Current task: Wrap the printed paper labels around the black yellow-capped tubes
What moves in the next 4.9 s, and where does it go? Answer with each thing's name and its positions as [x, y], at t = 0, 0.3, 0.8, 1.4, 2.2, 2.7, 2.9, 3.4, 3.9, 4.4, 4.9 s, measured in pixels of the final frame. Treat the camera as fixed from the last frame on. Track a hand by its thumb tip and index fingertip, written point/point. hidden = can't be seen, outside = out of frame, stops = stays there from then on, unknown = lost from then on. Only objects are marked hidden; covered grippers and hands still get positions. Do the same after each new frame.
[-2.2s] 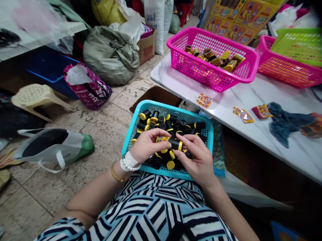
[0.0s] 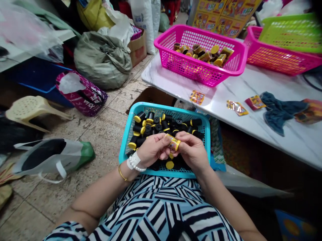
black tube with yellow cap: [174, 143] [171, 144] [168, 125] hidden hidden hidden hidden hidden hidden hidden hidden
printed orange label sleeve: [173, 143] [170, 143] [167, 124] hidden hidden hidden hidden hidden hidden hidden hidden
printed orange label sleeve: hidden hidden [177, 143] [177, 143] [175, 143] [170, 142] [169, 144] [167, 145] [161, 146] [152, 146] [144, 145]
left hand: [173, 136]/[173, 144] [171, 133]/[171, 145] [167, 128]/[172, 130] [161, 148]/[164, 149] [166, 147]/[167, 148] [169, 144]/[167, 141] [168, 143]/[167, 141] [169, 143]/[167, 141] [157, 144]/[158, 146] [161, 149]/[161, 152] [150, 143]/[150, 144]
right hand: [178, 145]/[178, 142] [174, 147]/[175, 142] [174, 128]/[173, 127] [200, 82]/[199, 77] [179, 139]/[181, 142] [180, 137]/[177, 128] [177, 135]/[178, 134] [173, 142]/[171, 142] [173, 141]/[171, 152] [165, 150]/[166, 159] [158, 153]/[157, 154]

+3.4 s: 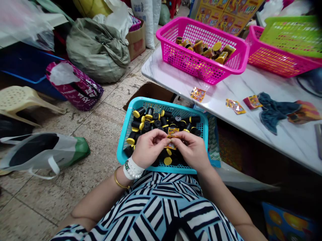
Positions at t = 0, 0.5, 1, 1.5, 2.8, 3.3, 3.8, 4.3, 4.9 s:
printed orange label sleeve: [171, 141] [163, 142] [155, 141] [146, 140] [159, 139] [160, 142] [164, 177] hidden hidden
black tube with yellow cap: hidden hidden hidden hidden [171, 143] [171, 145] [181, 155] [207, 171] [251, 229]
left hand: [170, 139]/[167, 138] [157, 140]/[157, 142] [161, 145]/[161, 148] [150, 139]/[150, 140] [159, 134]/[158, 138] [159, 137]/[158, 141] [166, 152]/[164, 136] [207, 181]/[202, 156] [246, 221]/[213, 175]
right hand: [173, 139]/[171, 139] [173, 137]/[171, 149] [165, 147]/[166, 155] [158, 150]/[157, 150] [167, 146]/[163, 134] [165, 149]/[167, 141] [173, 160]/[177, 148] [205, 184]/[220, 162] [252, 237]/[277, 234]

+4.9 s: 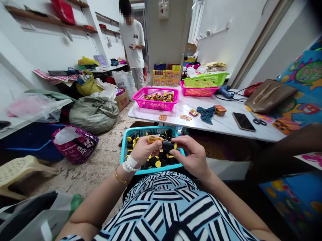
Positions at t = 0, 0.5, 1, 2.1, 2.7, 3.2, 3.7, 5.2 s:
printed orange label sleeve: [155, 141] [164, 146] [164, 147] [162, 151] [162, 149] [163, 143] [163, 143] [161, 147]
black tube with yellow cap: hidden hidden hidden hidden hidden [172, 140] [170, 144] [163, 147]
right hand: [173, 150]/[172, 141] [168, 144]/[167, 147] [170, 144]/[172, 151] [165, 149]/[166, 155] [165, 148]/[166, 152] [172, 143]/[173, 137] [171, 147]/[168, 140] [167, 151]/[166, 144]

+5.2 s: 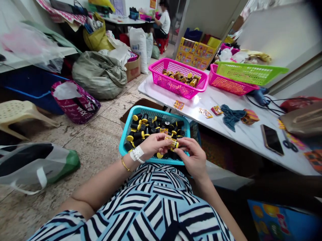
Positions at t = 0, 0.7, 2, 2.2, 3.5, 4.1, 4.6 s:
printed orange label sleeve: [171, 142] [177, 141] [193, 78] hidden hidden hidden hidden
black tube with yellow cap: [173, 143] [178, 142] [193, 78] hidden hidden hidden hidden
printed orange label sleeve: hidden hidden [161, 139] [161, 139] [158, 140] [157, 136] [157, 135]
left hand: [174, 141]/[172, 143] [181, 145]/[183, 141] [164, 137]/[166, 143] [161, 143]/[162, 148] [157, 133]/[156, 137] [152, 134]/[154, 138] [156, 136]/[157, 136]
right hand: [177, 149]/[178, 141] [182, 142]/[180, 143] [190, 85]/[194, 76] [188, 89]/[188, 85] [158, 136]/[158, 137] [163, 131]/[164, 142] [159, 136]/[159, 143]

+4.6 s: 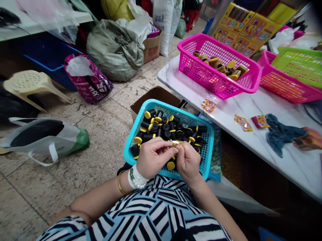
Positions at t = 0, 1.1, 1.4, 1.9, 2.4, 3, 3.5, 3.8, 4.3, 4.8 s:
printed orange label sleeve: [174, 143] [152, 134] [153, 129] [164, 132] [166, 137] [164, 136] [173, 135] [181, 138] [181, 133] [180, 136]
black tube with yellow cap: hidden hidden [172, 126] [178, 134] [176, 140] [176, 140] [184, 137] [185, 139] [183, 133] [182, 137]
left hand: [175, 148]/[175, 147] [149, 133]/[146, 135] [149, 127]/[148, 127] [163, 130]/[160, 130] [165, 131]/[163, 134] [170, 140]/[168, 131] [184, 142]/[180, 135] [192, 146]/[188, 137] [187, 136]/[182, 136] [189, 137]/[184, 136]
right hand: [178, 147]/[176, 155] [156, 128]/[156, 124] [168, 122]/[165, 115] [176, 137]/[171, 127] [174, 141]/[168, 133] [177, 145]/[175, 132] [187, 145]/[192, 126] [191, 146]/[194, 130] [187, 142]/[189, 131] [185, 145]/[187, 135]

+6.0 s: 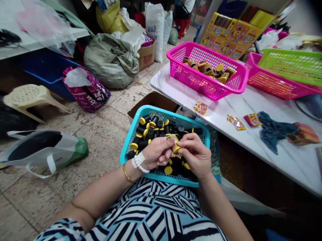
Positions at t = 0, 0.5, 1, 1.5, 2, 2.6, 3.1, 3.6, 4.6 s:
printed orange label sleeve: [174, 143] [170, 136] hidden hidden hidden hidden hidden hidden hidden
black tube with yellow cap: [175, 145] [171, 137] hidden hidden hidden hidden hidden hidden hidden
printed orange label sleeve: [171, 151] [171, 151] [171, 151] [171, 151] [169, 148] [168, 149] [173, 149] [169, 151] [153, 144]
left hand: [178, 138]/[175, 148] [173, 138]/[174, 146] [164, 148]/[166, 151] [158, 139]/[159, 142] [160, 143]/[159, 146] [168, 148]/[163, 154] [165, 148]/[164, 152] [160, 148]/[161, 150] [151, 147]/[147, 151]
right hand: [179, 148]/[179, 145] [174, 145]/[174, 142] [207, 85]/[205, 83] [199, 120]/[197, 118] [172, 156]/[166, 152] [174, 162]/[172, 152] [178, 147]/[175, 157] [173, 150]/[172, 161] [168, 127]/[162, 124]

